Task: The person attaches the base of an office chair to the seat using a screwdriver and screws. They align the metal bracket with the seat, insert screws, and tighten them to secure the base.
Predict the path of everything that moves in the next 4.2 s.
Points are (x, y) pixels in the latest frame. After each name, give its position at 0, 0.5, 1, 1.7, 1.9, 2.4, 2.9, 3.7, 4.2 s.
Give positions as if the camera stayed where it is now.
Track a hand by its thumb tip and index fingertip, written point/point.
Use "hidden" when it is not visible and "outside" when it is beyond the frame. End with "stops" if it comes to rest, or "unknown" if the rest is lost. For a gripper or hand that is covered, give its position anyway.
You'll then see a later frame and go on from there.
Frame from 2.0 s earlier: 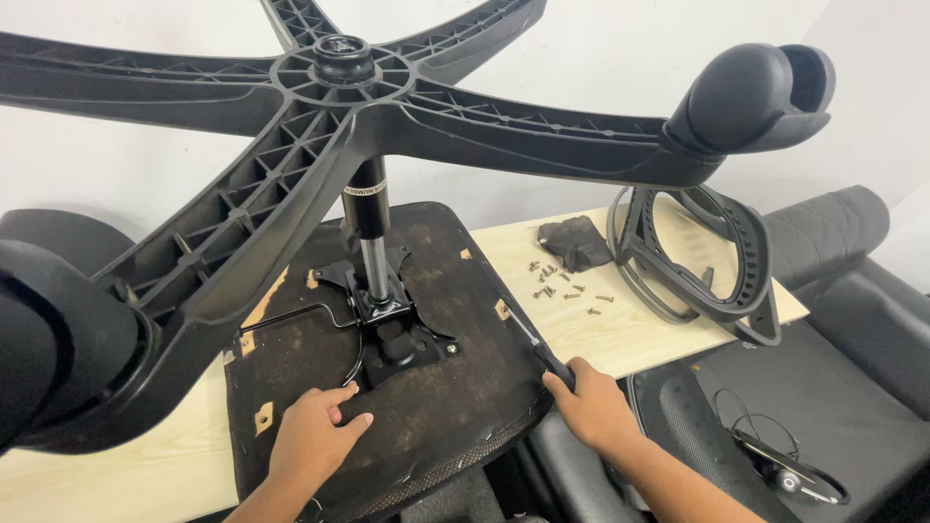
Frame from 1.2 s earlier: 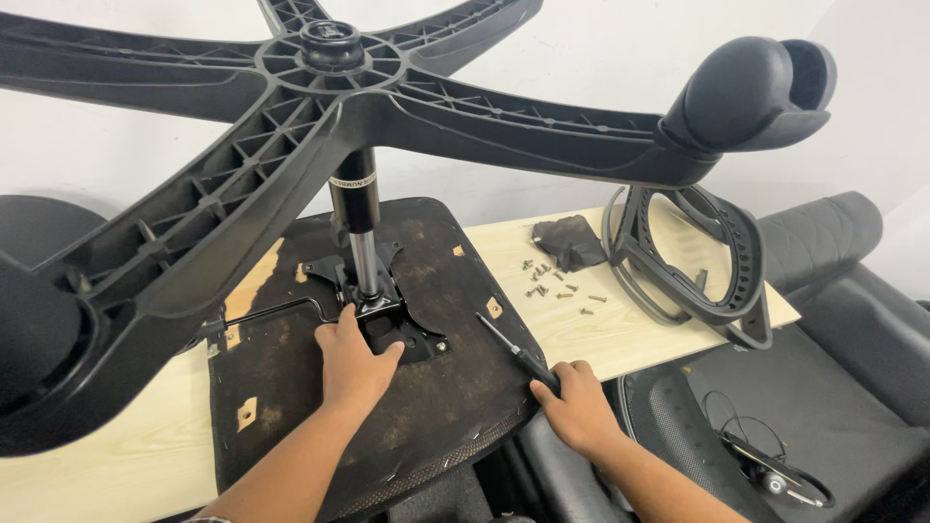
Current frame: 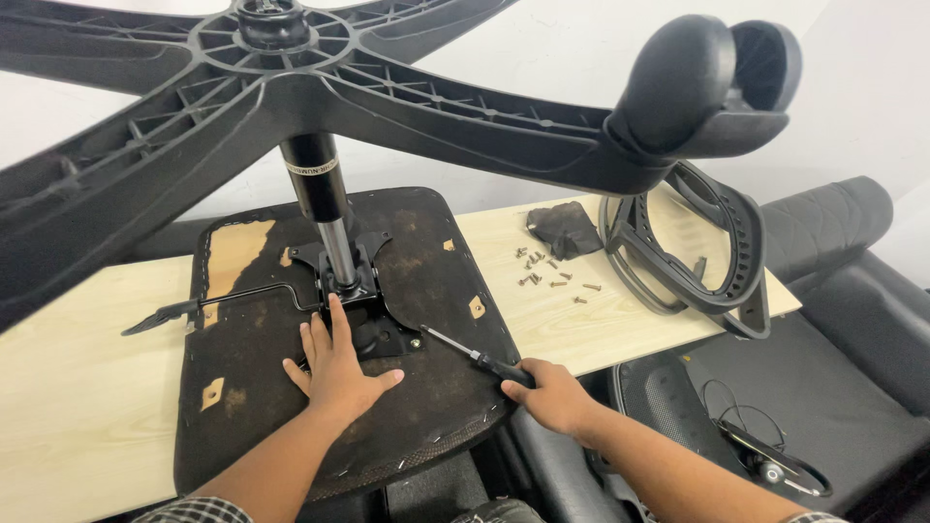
black office chair seat with wheeled base: (346, 283) (326, 286) (322, 281) (300, 300) (303, 300) (306, 300) (311, 292) (302, 295) (316, 304)
black-handled screwdriver: (487, 363) (446, 411) (472, 405) (497, 375) (498, 373) (514, 363) (525, 363) (526, 339) (530, 336)
left hand: (400, 378)/(331, 299) (389, 352)/(301, 301) (363, 331)/(277, 317) (340, 346)/(272, 332) (336, 349)/(297, 345) (355, 332)/(305, 329) (352, 327)/(318, 329) (337, 347)/(262, 327) (341, 360)/(276, 317)
right hand: (506, 386)/(515, 389) (469, 440)/(476, 447) (489, 431)/(487, 436) (511, 399)/(508, 408) (514, 400)/(512, 410) (528, 389)/(523, 399) (538, 388)/(535, 399) (540, 360)/(533, 370) (543, 355)/(534, 366)

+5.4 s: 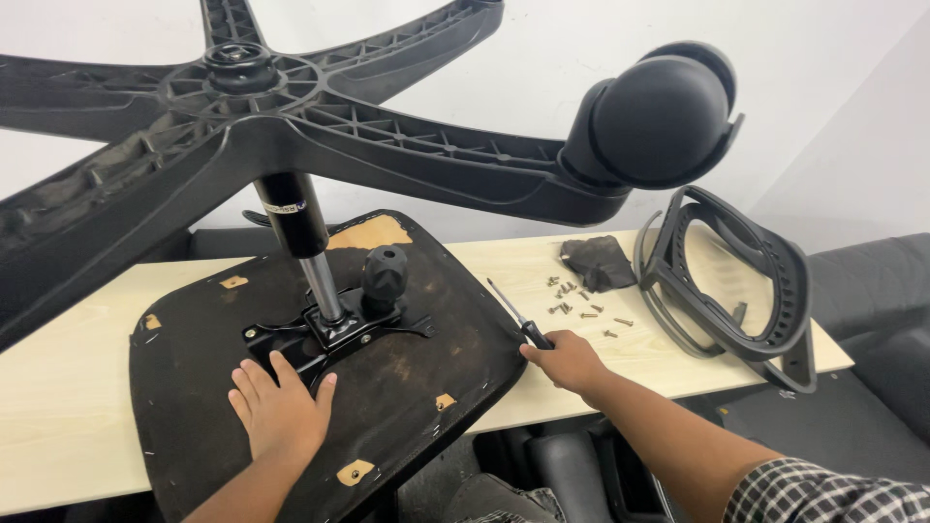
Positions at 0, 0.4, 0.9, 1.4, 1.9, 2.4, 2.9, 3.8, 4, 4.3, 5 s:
black office chair seat with wheeled base: (333, 315) (337, 317) (337, 315) (319, 315) (320, 314) (335, 319) (340, 324) (320, 313) (318, 312) stops
black-handled screwdriver: (529, 330) (517, 312) (520, 317) (508, 363) (486, 388) (498, 345) (501, 319) (491, 367) (491, 361) (503, 334) (485, 286)
left hand: (329, 377)/(271, 353) (319, 388)/(272, 358) (315, 387)/(273, 354) (283, 379)/(291, 330) (276, 372)/(277, 330) (358, 414)/(297, 374) (349, 504)/(333, 396) (260, 472)/(292, 384) (275, 473)/(282, 388) (369, 404)/(340, 360) (360, 357)/(290, 321)
right hand: (523, 349)/(540, 366) (502, 341)/(521, 346) (501, 348)/(520, 349) (478, 393)/(500, 396) (457, 423)/(481, 430) (483, 380)/(504, 376) (478, 347)/(496, 342) (461, 399)/(487, 400) (470, 397)/(491, 397) (487, 369)/(487, 356) (479, 317)/(477, 293)

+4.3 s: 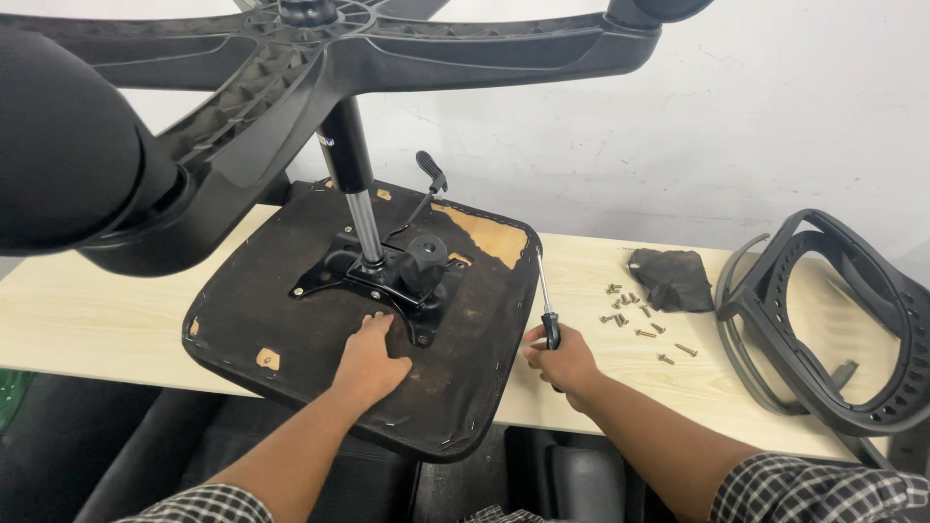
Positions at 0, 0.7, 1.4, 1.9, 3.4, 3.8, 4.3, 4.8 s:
black-handled screwdriver: (549, 323) (540, 272) (526, 236) (541, 247) (573, 315) (521, 326) (511, 339) (498, 338)
left hand: (405, 360)/(388, 314) (405, 315)/(350, 270) (403, 312)/(351, 256) (403, 313)/(352, 257) (398, 353)/(356, 291) (401, 373)/(389, 345) (404, 381)/(386, 344) (401, 389)/(395, 342)
right hand: (526, 354)/(529, 342) (528, 302)/(531, 278) (522, 262)/(524, 239) (525, 271)/(528, 246) (554, 343)/(562, 322) (517, 361)/(519, 342) (514, 367)/(514, 321) (502, 370)/(503, 350)

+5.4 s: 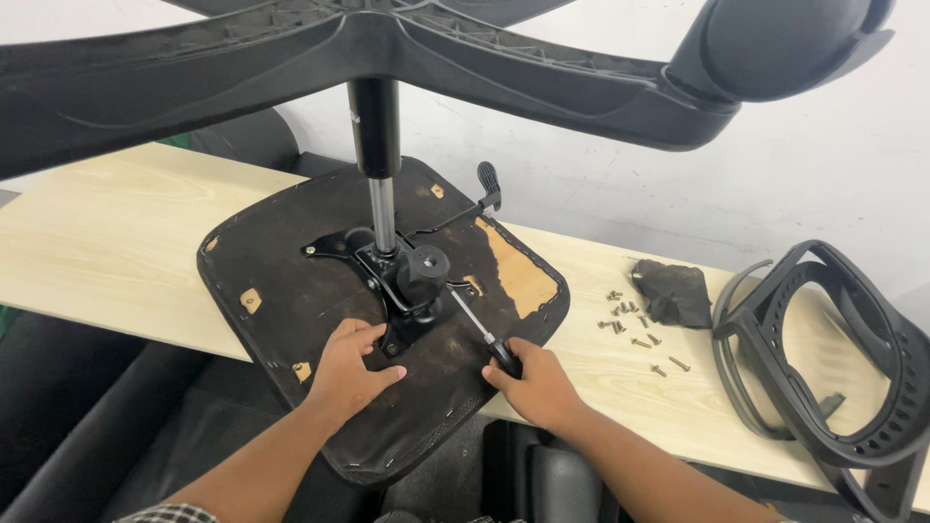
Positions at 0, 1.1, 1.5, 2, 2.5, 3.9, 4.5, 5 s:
black-handled screwdriver: (496, 347) (299, 359) (333, 336) (336, 341) (338, 338) (348, 235) (334, 222) (328, 233)
left hand: (399, 375)/(385, 328) (337, 358)/(289, 384) (357, 354)/(305, 353) (360, 360)/(314, 357) (359, 362)/(310, 356) (339, 408)/(316, 332) (316, 417)/(321, 355) (311, 416)/(322, 358)
right hand: (489, 371)/(501, 374) (461, 368)/(464, 357) (462, 369)/(460, 361) (460, 373)/(459, 367) (459, 371)/(460, 366) (357, 239)/(356, 213) (331, 228)/(333, 204) (323, 217)/(344, 215)

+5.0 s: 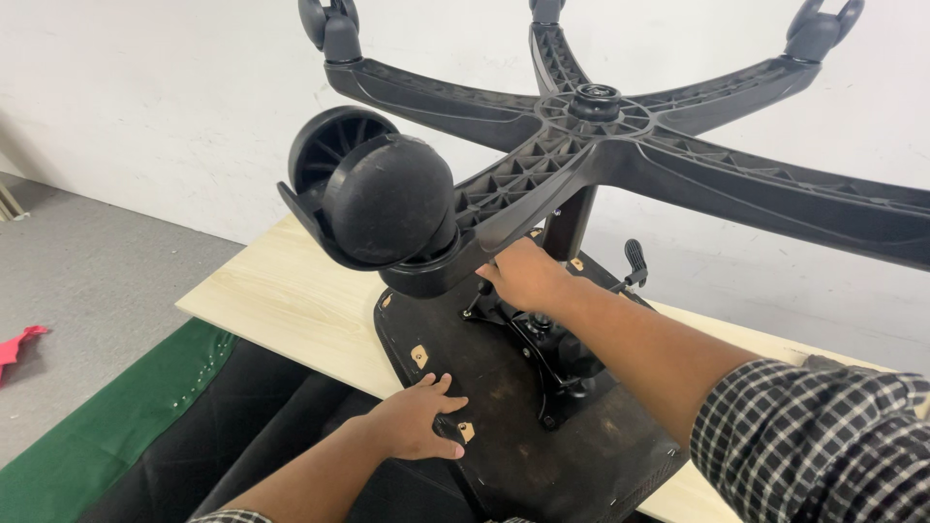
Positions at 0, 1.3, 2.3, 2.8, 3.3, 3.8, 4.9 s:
black-handled screwdriver: (484, 288) (484, 285) (627, 270) (574, 238) (572, 218) (570, 215) hidden
left hand: (458, 458)/(462, 402) (455, 454)/(461, 401) (481, 446)/(457, 410) (477, 446)/(463, 410) (478, 427)/(455, 397) stops
right hand: (483, 273)/(498, 272) (490, 289)/(487, 276) (637, 245)/(650, 253) (569, 231)/(578, 226) (563, 221)/(564, 211) (566, 221)/(565, 208) (539, 222)/(530, 221)

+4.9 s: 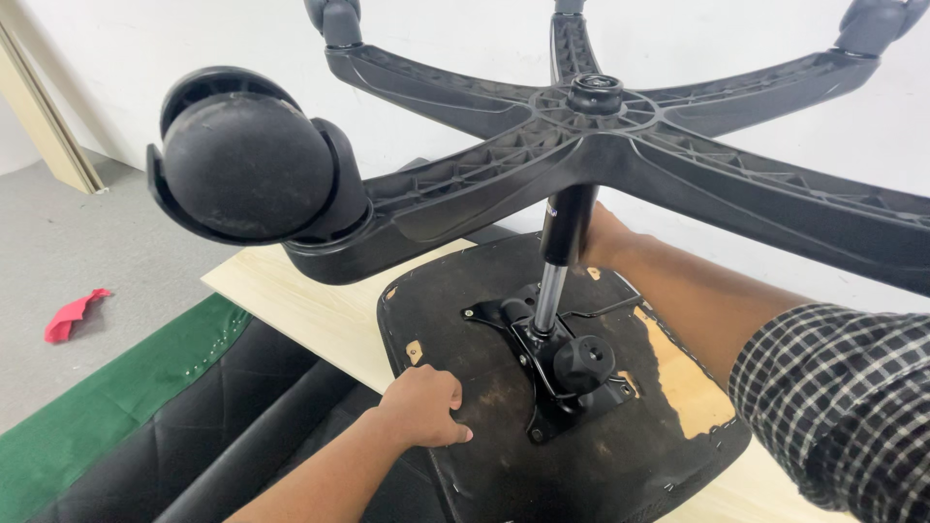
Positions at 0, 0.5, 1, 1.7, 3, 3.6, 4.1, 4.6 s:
black-handled screwdriver: hidden (586, 244) (587, 242) (610, 278) (542, 309) (495, 279) (486, 288) (484, 281)
left hand: (465, 439)/(449, 409) (455, 452)/(451, 396) (458, 452)/(452, 404) (460, 469)/(454, 405) (457, 462)/(452, 412) (449, 488)/(460, 410) (462, 494)/(459, 413) (469, 482)/(457, 408)
right hand: (559, 231)/(551, 229) (583, 244)/(584, 237) (583, 260)/(579, 244) (622, 278)/(620, 267) (543, 312)/(552, 279) (492, 278)/(502, 255) (484, 270)/(500, 267) (493, 270)/(499, 273)

